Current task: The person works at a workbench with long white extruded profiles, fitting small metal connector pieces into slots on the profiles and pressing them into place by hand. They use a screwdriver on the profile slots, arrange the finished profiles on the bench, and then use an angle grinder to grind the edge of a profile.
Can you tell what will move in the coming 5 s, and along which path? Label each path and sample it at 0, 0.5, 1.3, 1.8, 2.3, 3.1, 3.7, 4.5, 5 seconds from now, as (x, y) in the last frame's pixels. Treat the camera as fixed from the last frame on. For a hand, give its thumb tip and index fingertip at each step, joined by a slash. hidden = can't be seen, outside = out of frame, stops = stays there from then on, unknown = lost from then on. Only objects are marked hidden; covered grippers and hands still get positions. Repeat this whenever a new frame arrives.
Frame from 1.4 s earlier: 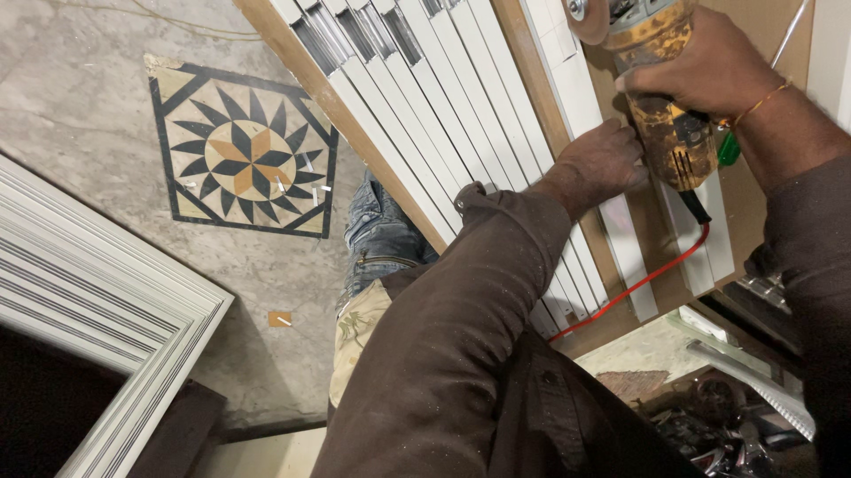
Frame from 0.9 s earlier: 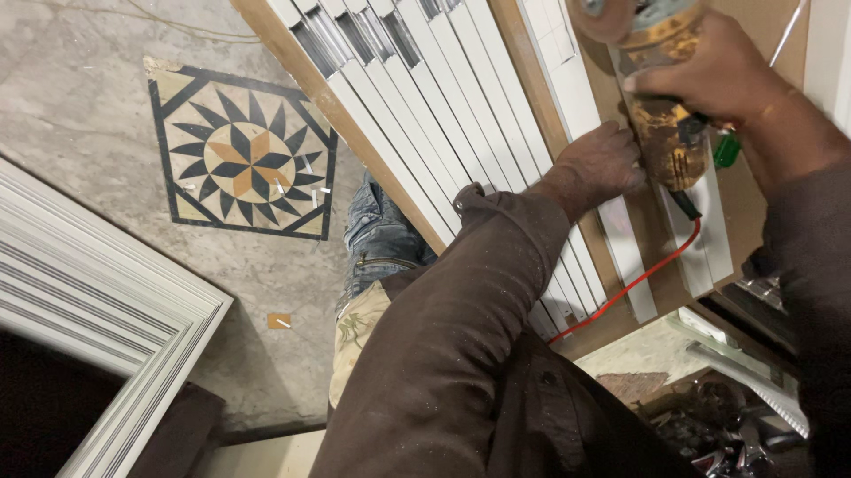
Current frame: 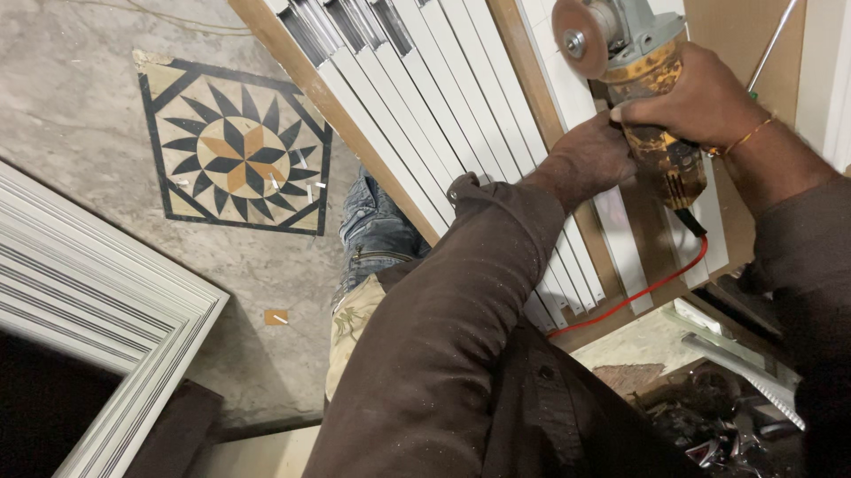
yellow angle grinder: (648, 106) (647, 105) (648, 100) (648, 103) (647, 95) (642, 85) (641, 78) (641, 77) (733, 129)
long white profile: (577, 112) (577, 111) (579, 109) (579, 108) (578, 107) (579, 105) (579, 104) (580, 105) (560, 110)
left hand: (620, 154)/(637, 150) (625, 160)/(639, 153) (627, 154)/(650, 142) (626, 159)/(630, 155) (625, 153)/(636, 146) (617, 157)/(621, 159) (621, 157)/(633, 154) (614, 157)/(624, 156) (588, 206)/(600, 185)
right hand: (622, 116)/(634, 75) (619, 117)/(636, 74) (618, 114)/(632, 76) (619, 113)/(634, 78) (619, 107)/(634, 68) (612, 98)/(623, 63) (611, 92)/(627, 52) (614, 90)/(623, 51) (712, 142)/(715, 99)

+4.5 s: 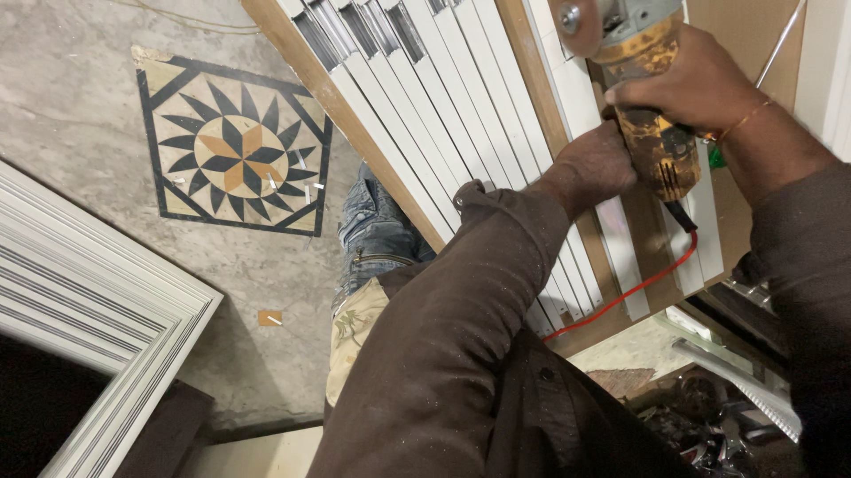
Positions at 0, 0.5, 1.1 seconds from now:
yellow angle grinder: (645, 89) (734, 143) (768, 145)
long white profile: (582, 114) (562, 118) (520, 131)
left hand: (615, 166)/(626, 166) (589, 215)/(601, 193) (648, 130)/(685, 102)
right hand: (618, 100)/(627, 62) (713, 155)/(717, 112) (747, 156)/(745, 117)

